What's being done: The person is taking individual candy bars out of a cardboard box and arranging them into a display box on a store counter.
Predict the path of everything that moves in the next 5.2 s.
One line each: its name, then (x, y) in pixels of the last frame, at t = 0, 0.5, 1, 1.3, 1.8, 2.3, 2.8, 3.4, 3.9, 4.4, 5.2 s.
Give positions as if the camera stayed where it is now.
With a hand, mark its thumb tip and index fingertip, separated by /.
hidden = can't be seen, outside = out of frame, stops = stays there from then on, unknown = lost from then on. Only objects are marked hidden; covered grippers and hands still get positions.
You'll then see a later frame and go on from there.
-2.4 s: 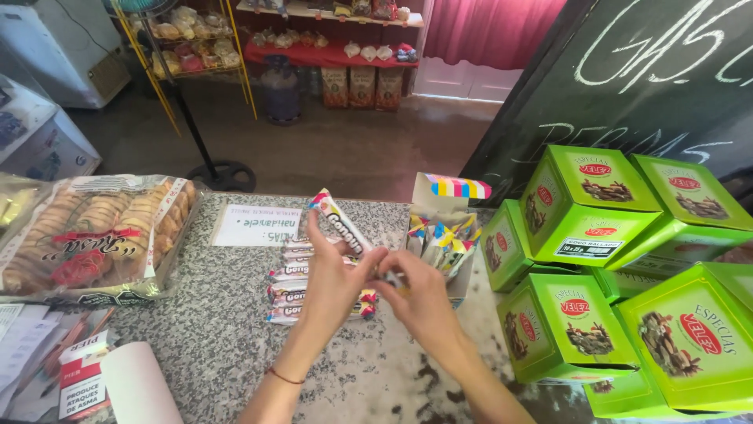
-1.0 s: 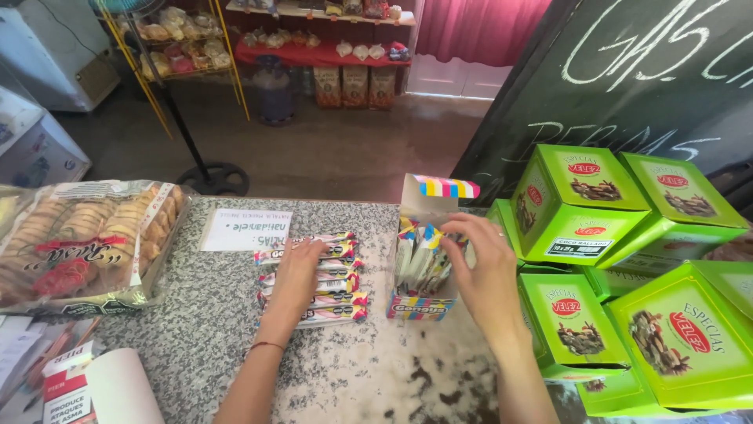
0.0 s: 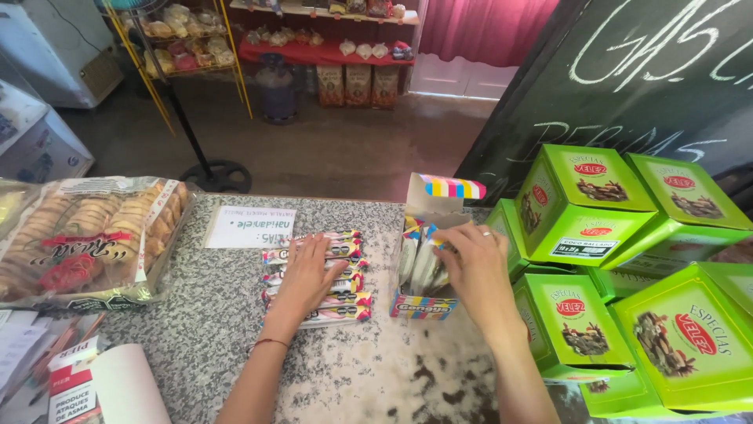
Gongys candy bar: (431, 259) (459, 232) (406, 254) (407, 262) (364, 242) (336, 236) (310, 266) (302, 262) stops
Gongys candy bar: hidden hidden hidden hidden hidden (447, 288) (447, 288) (440, 286) (434, 284) (436, 254) (415, 254)
left hand: (351, 262)/(330, 244) (388, 266)/(387, 238) (407, 284)/(411, 253) (403, 290)/(415, 263) (392, 277)/(381, 228) (329, 220)/(280, 196) (281, 214)/(222, 188) (315, 222)/(291, 195) (365, 248)/(371, 241) (402, 277)/(400, 260) (384, 279)/(382, 248)
right hand: (437, 251)/(430, 239) (497, 222)/(505, 207) (448, 231)/(456, 222) (445, 236)/(448, 226) (456, 224)/(437, 217) (367, 270)/(364, 273) (349, 281)/(330, 271) (411, 266)/(398, 258) (447, 289)/(442, 293) (479, 236)/(484, 222) (472, 234)/(476, 230)

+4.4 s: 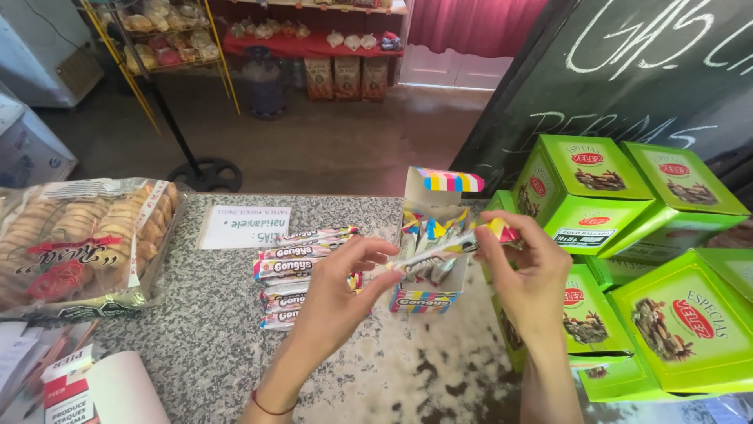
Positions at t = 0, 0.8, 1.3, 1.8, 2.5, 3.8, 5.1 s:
Gongys candy bar: (435, 251) (414, 251) (332, 244) (311, 251) (308, 239) stops
Gongys candy bar: hidden hidden hidden (451, 256) (446, 257) (317, 282) (303, 296)
left hand: (402, 275)/(399, 257) (383, 278)/(381, 246) (311, 265)/(310, 254) (287, 279)/(293, 277) (313, 312)/(326, 251) (340, 317)/(335, 308) (336, 315)/(337, 308)
right hand: (478, 232)/(483, 217) (470, 229)/(474, 225) (447, 224)/(453, 209) (461, 232)/(460, 216) (460, 250)/(448, 235) (325, 304)/(325, 289) (421, 246)/(401, 218)

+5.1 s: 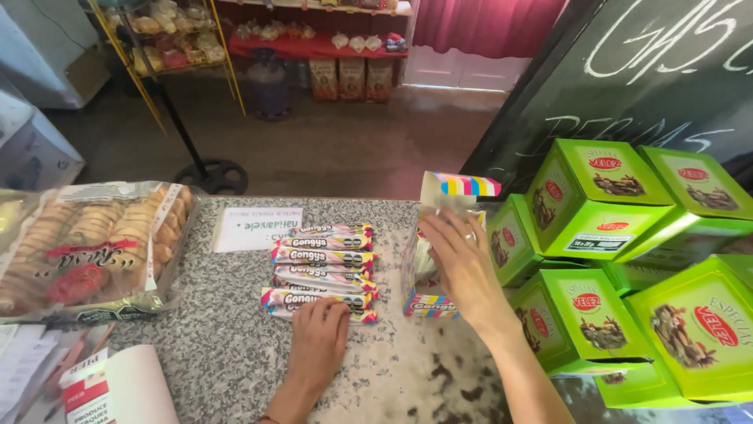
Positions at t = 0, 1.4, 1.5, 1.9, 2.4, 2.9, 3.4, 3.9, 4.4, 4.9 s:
Gongys candy bar: hidden (459, 256) (475, 242) (345, 299) (334, 309) (321, 331) (324, 325) stops
Gongys candy bar: hidden hidden hidden hidden hidden hidden hidden hidden (436, 245) (417, 273)
left hand: (350, 319)/(351, 312) (362, 328)/(362, 315) (360, 327)/(360, 312) (312, 299)/(315, 283) (288, 296)/(296, 278) (283, 292)/(290, 283) (351, 324)/(350, 308) (393, 349)/(396, 329) (430, 328)/(432, 294) (411, 294)/(398, 266)
right hand: (438, 252)/(418, 223) (488, 252)/(483, 244) (508, 251)/(501, 236) (380, 308)/(369, 306) (372, 310)/(376, 313) (354, 333)/(356, 329) (422, 258)/(418, 255) (426, 269)/(419, 269) (433, 250)/(433, 258) (433, 251)/(426, 246)

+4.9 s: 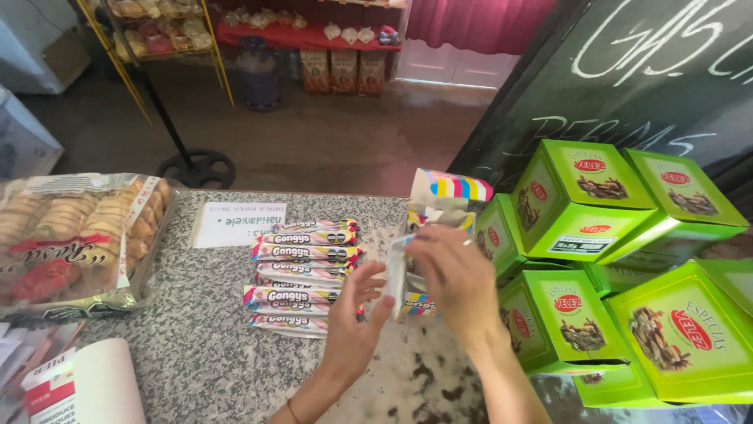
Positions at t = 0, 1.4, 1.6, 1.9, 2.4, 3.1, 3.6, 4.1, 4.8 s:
Gongys candy bar: (397, 273) (401, 281) (401, 287) (373, 289) (398, 280) (388, 269) (404, 271) (379, 266) (308, 278)
left hand: (390, 295)/(379, 265) (397, 301)/(394, 340) (395, 301)/(397, 346) (390, 294)/(387, 322) (403, 307)/(400, 337) (388, 292)/(390, 321) (384, 303)/(401, 317) (354, 293)/(371, 287) (271, 263)/(278, 277)
right hand: (414, 251)/(407, 246) (416, 236)/(407, 244) (418, 231)/(399, 252) (374, 270)/(366, 266) (417, 230)/(405, 245) (391, 249)/(389, 252) (429, 228)/(426, 221) (426, 236)/(430, 229) (454, 246)/(453, 239)

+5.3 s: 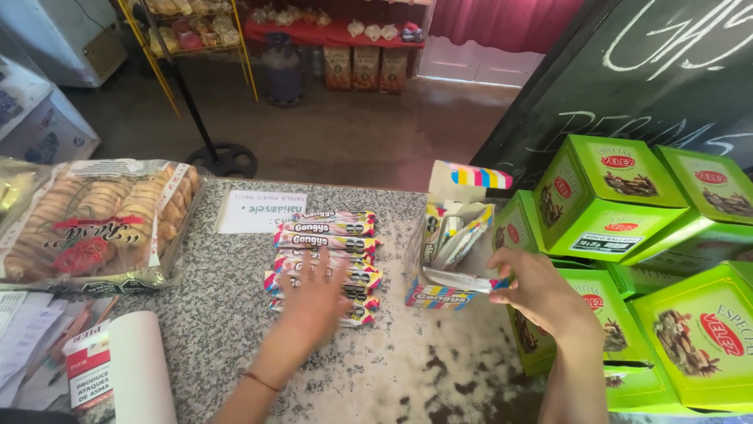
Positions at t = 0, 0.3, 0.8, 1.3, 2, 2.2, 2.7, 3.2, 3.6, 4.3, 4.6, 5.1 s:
Gongys candy bar: (466, 280) (472, 268) (492, 239) (418, 254) (385, 232) (383, 232) (422, 230) (385, 238) (362, 240) (324, 227) stops
left hand: (351, 303)/(346, 264) (378, 308)/(350, 261) (412, 281)/(405, 240) (421, 276)/(417, 269) (360, 222)/(364, 213) (352, 219)/(356, 208) (367, 238)/(374, 228) (394, 256)/(381, 231) (363, 230)/(346, 213) (305, 238)/(285, 228) (313, 248)/(315, 237) (314, 245)/(320, 233)
right hand: (497, 300)/(483, 269) (485, 269)/(480, 264) (521, 230)/(520, 217) (418, 275)/(423, 255) (412, 257)/(411, 229) (421, 254)/(416, 229) (447, 232)/(456, 205) (383, 268)/(419, 201) (375, 275)/(374, 250) (465, 234)/(469, 206) (474, 238)/(468, 210) (474, 222)/(475, 225)

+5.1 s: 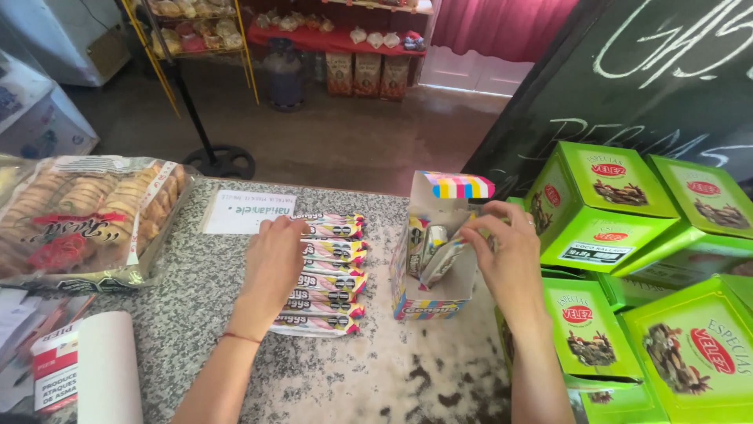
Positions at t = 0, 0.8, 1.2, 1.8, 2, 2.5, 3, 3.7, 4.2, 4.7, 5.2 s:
striped Gongys cardboard box: (439, 250) (439, 250) (439, 250) (439, 250) (439, 250) (439, 250) (439, 250) (445, 270) (423, 259) (440, 261) (440, 262)
Gongys candy bar: (447, 258) (458, 248) (418, 269) (362, 235) (360, 233) (364, 227) (329, 220) (315, 230) stops
Gongys candy bar: hidden hidden hidden (462, 234) (462, 234) (462, 234) (462, 234) (453, 262) (438, 264) (441, 268) (444, 273)
Gongys candy bar: (415, 245) (415, 245) (415, 245) (415, 245) (415, 245) (415, 245) (415, 245) (415, 245) (415, 245) (415, 255) (445, 244)
left hand: (301, 248)/(307, 236) (368, 260)/(377, 245) (421, 299)/(426, 260) (330, 215)/(336, 215) (305, 196)/(335, 214) (305, 205)/(329, 219) (299, 206)/(300, 208) (299, 224)/(288, 211) (404, 276)/(394, 242) (415, 292)/(406, 254) (423, 283)/(420, 253)
right hand: (462, 229)/(463, 232) (467, 243)/(476, 231) (415, 265)/(416, 243) (374, 270)/(377, 242) (383, 262)/(380, 236) (402, 252)/(401, 229) (443, 228)/(447, 211) (456, 232)/(465, 227) (454, 223)/(460, 227) (418, 239)/(422, 227) (483, 225)/(495, 223)

